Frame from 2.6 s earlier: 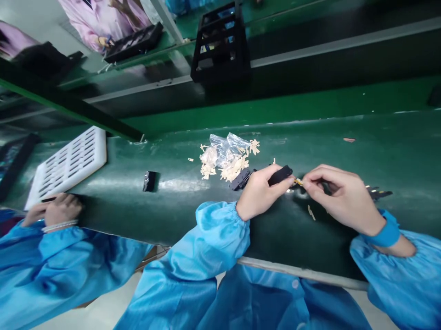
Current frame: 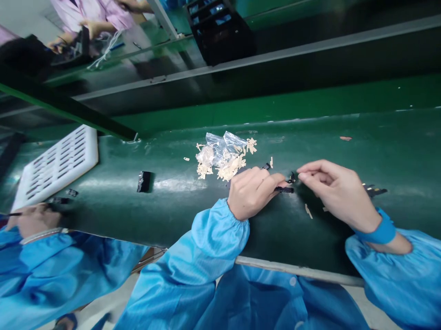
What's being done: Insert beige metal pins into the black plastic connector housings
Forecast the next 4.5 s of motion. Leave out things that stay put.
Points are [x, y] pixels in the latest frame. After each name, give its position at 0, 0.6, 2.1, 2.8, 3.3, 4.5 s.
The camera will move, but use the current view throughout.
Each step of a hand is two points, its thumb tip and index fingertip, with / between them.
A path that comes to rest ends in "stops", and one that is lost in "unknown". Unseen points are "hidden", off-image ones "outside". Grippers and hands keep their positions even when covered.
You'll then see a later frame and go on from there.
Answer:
black plastic connector housing: [281, 189] [283, 177] [294, 179] [287, 173] [289, 179] [293, 180]
thin black and gold contact strip: [293, 176] [309, 173] [308, 180] [294, 176] hidden hidden
left hand: [285, 186]/[282, 179] [285, 183]/[284, 175] [295, 187]/[299, 176] [294, 175]/[285, 177] [292, 187]/[296, 178] [288, 187]/[294, 176]
right hand: [300, 174]/[298, 174] [301, 177]/[304, 179] [298, 182]/[302, 184] [311, 177]/[318, 165] [300, 184]/[293, 175] [301, 180]/[312, 163]

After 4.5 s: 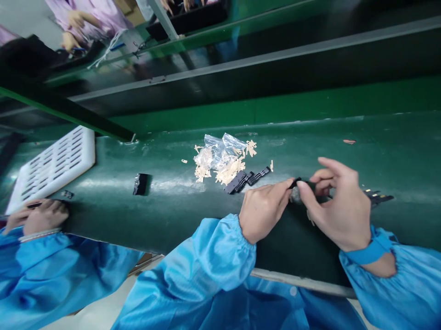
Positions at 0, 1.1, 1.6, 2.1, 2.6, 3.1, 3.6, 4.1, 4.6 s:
black plastic connector housing: [294, 184] [297, 187] [303, 200] [300, 198] [305, 199] [305, 200] [308, 204] [311, 208] [305, 203]
left hand: [289, 192]/[295, 180] [295, 191]/[294, 186] [298, 199]/[292, 199] [295, 194]/[292, 195] [300, 197]/[294, 197] [299, 198]/[293, 196] [298, 200]/[292, 199] [301, 202]/[295, 202] [301, 196]/[294, 199]
right hand: [303, 185]/[314, 167] [300, 183]/[304, 185] [305, 194]/[305, 194] [317, 183]/[316, 183] [317, 184]/[319, 193] [311, 182]/[316, 191] [301, 200]/[292, 190] [316, 180]/[297, 199] [301, 195]/[291, 189]

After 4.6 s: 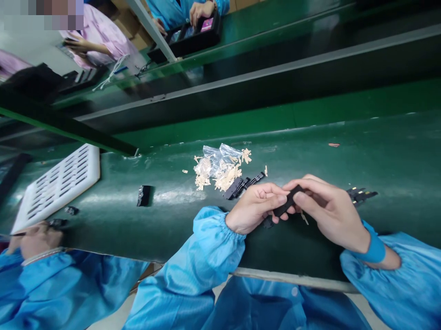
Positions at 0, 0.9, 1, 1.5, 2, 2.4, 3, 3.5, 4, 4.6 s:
black plastic connector housing: [288, 201] [289, 200] [285, 199] [311, 111] stops
black plastic connector housing: hidden hidden hidden [263, 212] [267, 203] [286, 195] [274, 184] [270, 183] [275, 187] [277, 191]
thin black and gold contact strip: hidden hidden hidden hidden hidden [328, 203] [288, 194] [285, 193] [286, 194] [286, 196]
left hand: [291, 197]/[287, 201] [292, 199]/[288, 197] [290, 197]/[288, 196] [261, 220]/[269, 212] [270, 206]/[267, 205] [286, 197]/[293, 197] [286, 187]/[281, 198] [283, 187]/[275, 192] [281, 194]/[275, 199] [278, 195]/[273, 202]
right hand: [291, 196]/[283, 191] [305, 168]/[288, 186] [294, 181]/[289, 186] [302, 173]/[296, 170] [334, 196]/[339, 200] [327, 201]/[337, 207] [293, 191]/[290, 195] [285, 197]/[288, 201] [289, 194]/[288, 199] [292, 195]/[292, 200]

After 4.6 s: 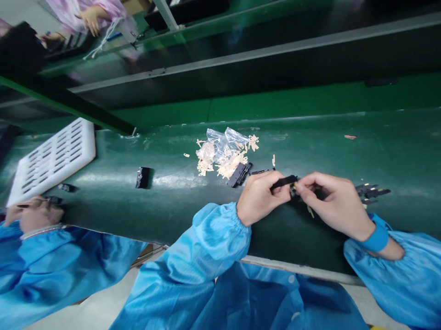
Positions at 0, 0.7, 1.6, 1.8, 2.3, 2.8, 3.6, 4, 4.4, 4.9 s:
black plastic connector housing: [284, 182] [278, 178] [277, 176] [272, 173] [283, 189] [290, 176] [297, 175] stops
thin black and gold contact strip: [294, 188] [293, 182] [294, 175] [286, 171] [295, 181] [310, 173] stops
beige backing strip: hidden hidden [305, 173] [317, 170] hidden hidden hidden hidden hidden hidden
left hand: [285, 186]/[278, 192] [291, 182]/[287, 182] [287, 180]/[283, 181] [281, 175]/[279, 177] [287, 187]/[284, 181] [289, 181]/[292, 176] [300, 184]/[303, 177] stops
right hand: [300, 187]/[299, 192] [305, 182]/[302, 184] [319, 172]/[315, 174] [330, 164]/[325, 172] [299, 180]/[301, 197] [301, 179]/[309, 183] [302, 178]/[308, 181] stops

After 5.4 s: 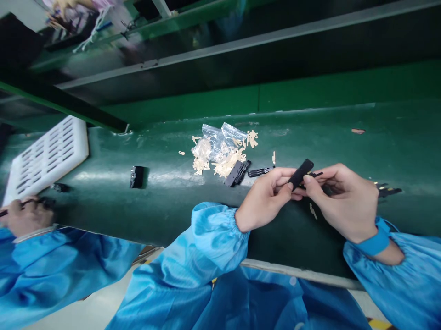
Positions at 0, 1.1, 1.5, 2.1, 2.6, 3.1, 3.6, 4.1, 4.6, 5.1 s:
black plastic connector housing: [300, 174] [290, 172] [292, 176] [297, 181] [299, 179] [298, 181] [298, 178] [300, 181] [298, 192] [301, 192]
thin black and gold contact strip: [316, 174] [295, 177] [301, 177] hidden hidden hidden hidden hidden hidden hidden
left hand: [305, 187]/[306, 176] [300, 173]/[292, 172] [306, 178]/[289, 178] [312, 188]/[293, 187] [302, 187]/[294, 184] [299, 189]/[294, 185] [308, 182]/[292, 183] [310, 187]/[295, 186] [311, 195]/[298, 195] [307, 192]/[294, 196]
right hand: [305, 178]/[311, 181] [323, 173]/[321, 162] [308, 180]/[305, 170] [306, 184]/[310, 189] [306, 182]/[309, 187] [306, 181]/[310, 185] [309, 178]/[311, 180] [306, 180]/[311, 185] [306, 187]/[305, 186] [303, 191]/[307, 189]

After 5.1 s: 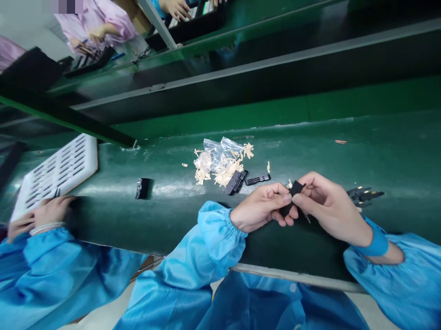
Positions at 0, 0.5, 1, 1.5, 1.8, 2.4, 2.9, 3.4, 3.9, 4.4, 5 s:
black plastic connector housing: [291, 197] [288, 195] [291, 198] [291, 197] [291, 197] [293, 204] [290, 196] [290, 190] [322, 140] [332, 104] [332, 104]
black plastic connector housing: [258, 180] [258, 180] [258, 180] [258, 180] [258, 180] [258, 180] [258, 180] [258, 180] [262, 177] [265, 184] [271, 193]
left hand: [296, 197]/[287, 201] [290, 191]/[286, 200] [293, 194]/[286, 202] [295, 197]/[286, 200] [295, 196]/[287, 200] [296, 200]/[288, 204] [295, 192]/[288, 199] [295, 189]/[286, 192] [267, 176]/[273, 173] [263, 202]/[268, 196] [269, 197]/[267, 196]
right hand: [292, 196]/[297, 195] [308, 180]/[311, 181] [305, 184]/[309, 188] [302, 182]/[307, 187] [299, 190]/[289, 184] [302, 186]/[292, 201] [288, 198]/[285, 185] [295, 186]/[295, 182] [332, 146]/[334, 152] [349, 165]/[345, 166] [354, 208]/[357, 208]

